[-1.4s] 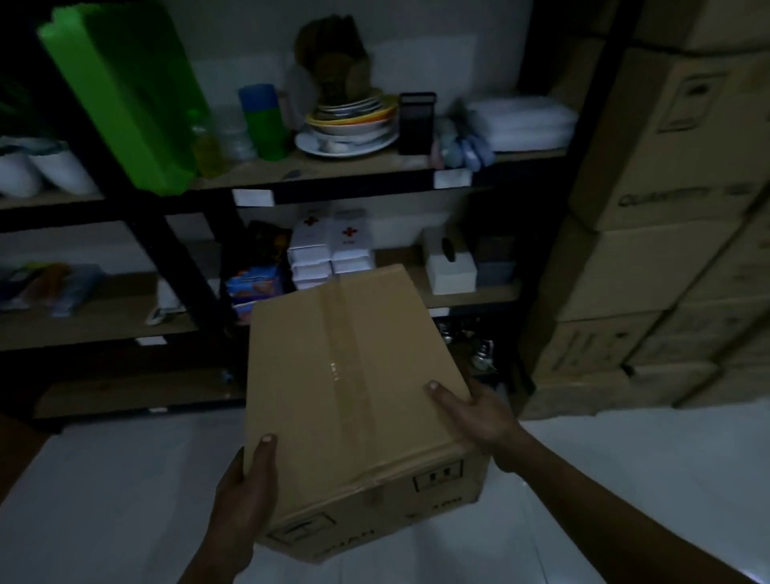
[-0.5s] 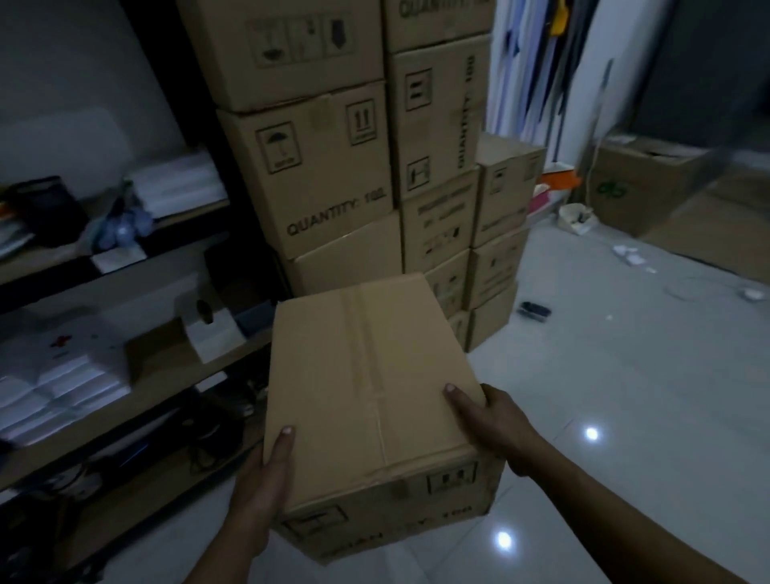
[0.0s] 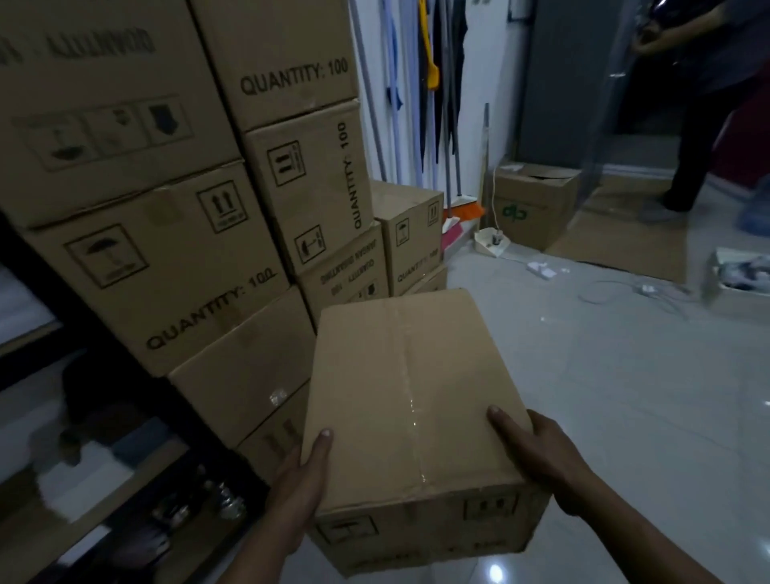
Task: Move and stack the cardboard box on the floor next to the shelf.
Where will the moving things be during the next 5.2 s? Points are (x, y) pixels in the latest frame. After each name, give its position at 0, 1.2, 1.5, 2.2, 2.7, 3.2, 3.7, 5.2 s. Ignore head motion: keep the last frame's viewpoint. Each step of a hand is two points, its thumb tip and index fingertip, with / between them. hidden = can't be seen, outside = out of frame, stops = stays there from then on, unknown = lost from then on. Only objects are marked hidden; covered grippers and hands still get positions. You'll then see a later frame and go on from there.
cardboard box printed QUANTITY: 100: (419, 427) (517, 274) (515, 265) (547, 203) (561, 123) (503, 108) (458, 134) (418, 123)
left hand: (323, 422)/(310, 437) (472, 263)/(447, 291) (475, 263)/(456, 285) (547, 189)/(512, 229) (557, 99)/(517, 132) (490, 78)/(456, 104) (430, 105)/(406, 123) (406, 111)/(374, 107)
right hand: (491, 402)/(498, 413) (561, 239)/(562, 254) (554, 227)/(553, 244) (558, 170)/(550, 183) (561, 83)/(548, 106) (506, 69)/(498, 91) (463, 94)/(461, 111) (408, 78)/(418, 99)

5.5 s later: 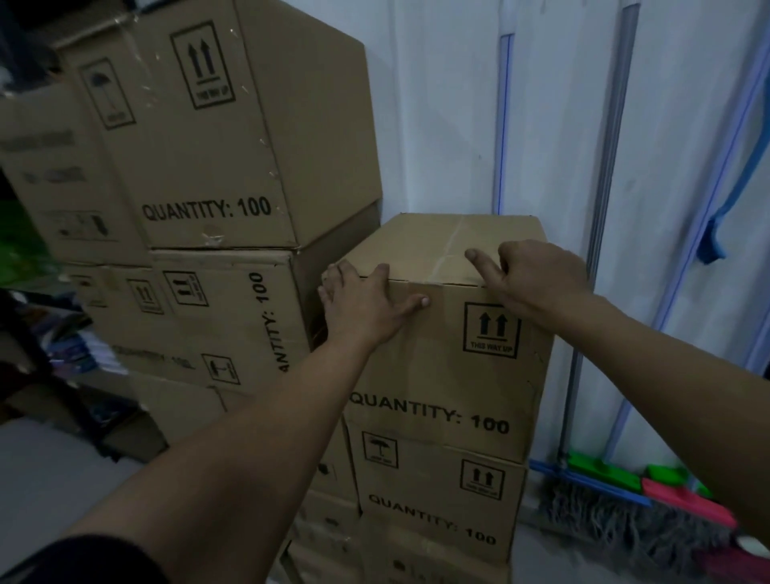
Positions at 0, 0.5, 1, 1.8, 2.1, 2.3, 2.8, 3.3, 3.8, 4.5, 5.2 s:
cardboard box printed QUANTITY: 100: (448, 331) (450, 340) (385, 359) hidden hidden hidden hidden hidden hidden hidden hidden
left hand: (426, 294)/(387, 270) (342, 317)/(334, 301) (138, 382)/(118, 370) outside outside outside outside outside outside outside outside
right hand: (473, 248)/(512, 278) (440, 264)/(470, 278) (210, 331)/(249, 324) outside outside outside outside outside outside outside outside

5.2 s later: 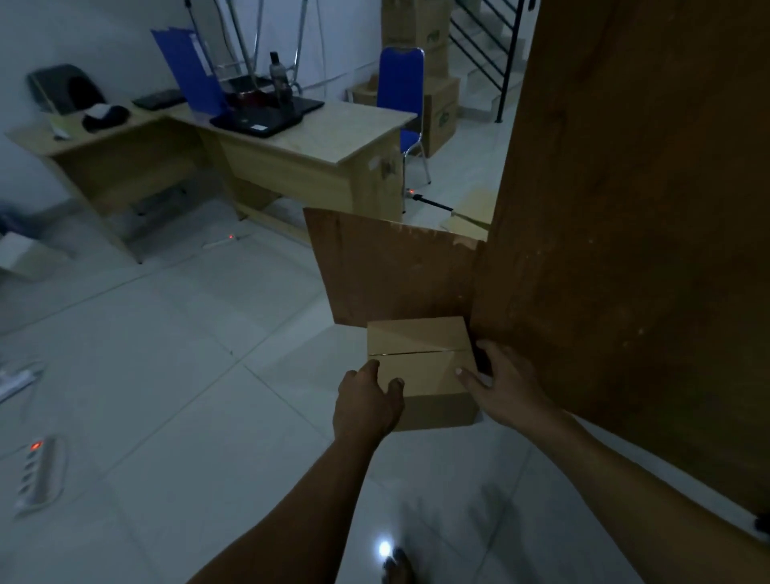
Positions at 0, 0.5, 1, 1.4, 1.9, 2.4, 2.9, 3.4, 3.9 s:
plain taped cardboard box: (422, 370) (422, 370) (422, 370) (422, 370) (421, 363) (421, 378) (426, 396) (427, 405) (440, 417)
left hand: (399, 375)/(371, 356) (410, 333)/(393, 328) (417, 358)/(402, 356) (404, 376)/(393, 377) (396, 386)/(380, 383) (389, 394)/(370, 399) (387, 411)/(367, 411) (389, 420)/(368, 417) (389, 418)/(374, 410)
right hand: (455, 365)/(476, 341) (447, 331)/(466, 321) (457, 360)/(473, 353) (455, 370)/(472, 364) (452, 378)/(473, 368) (459, 388)/(484, 394) (467, 371)/(487, 380) (464, 345)/(481, 343) (490, 357)/(512, 358)

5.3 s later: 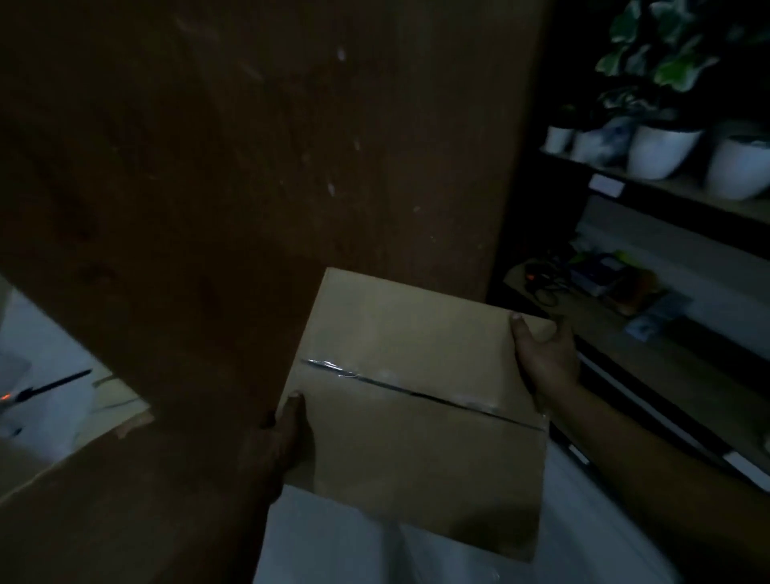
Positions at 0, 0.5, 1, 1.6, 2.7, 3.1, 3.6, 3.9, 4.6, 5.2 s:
plain taped cardboard box: hidden hidden (602, 521) outside hidden hidden hidden hidden hidden hidden

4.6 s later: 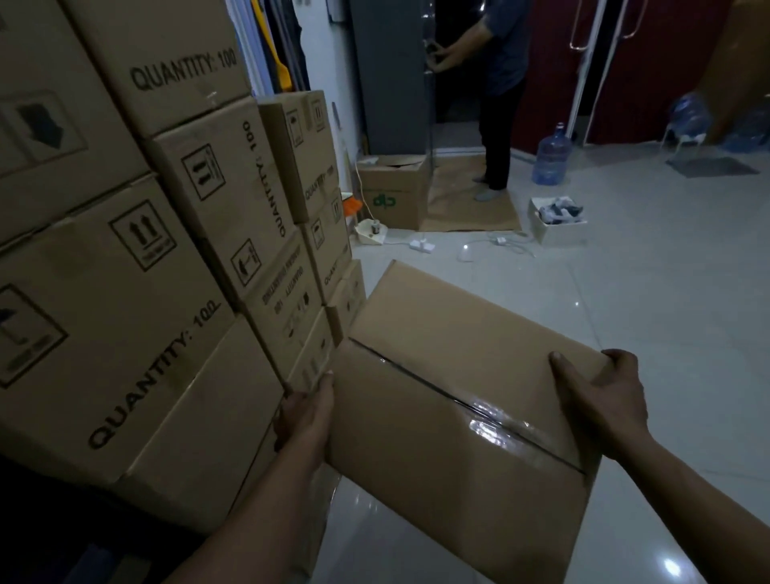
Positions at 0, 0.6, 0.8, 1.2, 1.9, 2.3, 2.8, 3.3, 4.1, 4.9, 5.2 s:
plain taped cardboard box: (463, 419) (461, 312) (459, 287) (457, 244) (410, 221) (418, 196) (417, 187) (449, 170) (526, 109) (545, 35) (538, 6)
left hand: (324, 367)/(313, 396) (354, 291)/(365, 313) (347, 284)/(359, 298) (364, 247)/(371, 255) (340, 213)/(340, 228) (370, 190)/(373, 202) (388, 182)/(365, 209) (415, 177)/(403, 195) (510, 100)/(513, 99) outside outside
right hand: (554, 353)/(601, 353) (524, 259)/(556, 259) (517, 240)/(543, 244) (497, 202)/(505, 208) (445, 185)/(453, 196) (445, 173)/(451, 186) (442, 165)/(446, 179) (469, 144)/(465, 151) (535, 90)/(508, 66) (549, 18)/outside outside

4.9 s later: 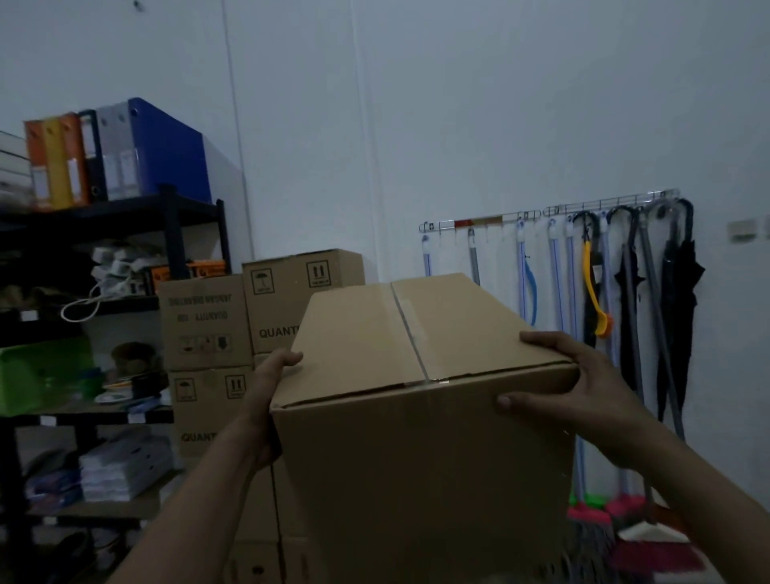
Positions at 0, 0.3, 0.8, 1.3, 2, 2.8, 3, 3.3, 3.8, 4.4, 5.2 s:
plain taped cardboard box: (421, 427) (434, 374) (436, 325) (425, 328) (427, 309) (413, 304) (410, 300) stops
left hand: (306, 352)/(328, 367) (317, 300)/(338, 314) (346, 264)/(363, 277) (361, 275)/(372, 288) (380, 271)/(350, 274) (378, 285)/(344, 287) (375, 286)/(342, 287) (371, 309)/(346, 303) (365, 309)/(344, 306) (365, 311)/(343, 307) (371, 324)/(343, 327)
right hand: (507, 408)/(514, 337) (521, 347)/(530, 281) (499, 301)/(516, 255) (470, 299)/(484, 268) (453, 257)/(474, 241) (445, 314)/(453, 301) (444, 324)/(449, 315) (440, 327)/(446, 316) (434, 322)/(446, 310) (425, 356)/(447, 319) (427, 357)/(454, 329)

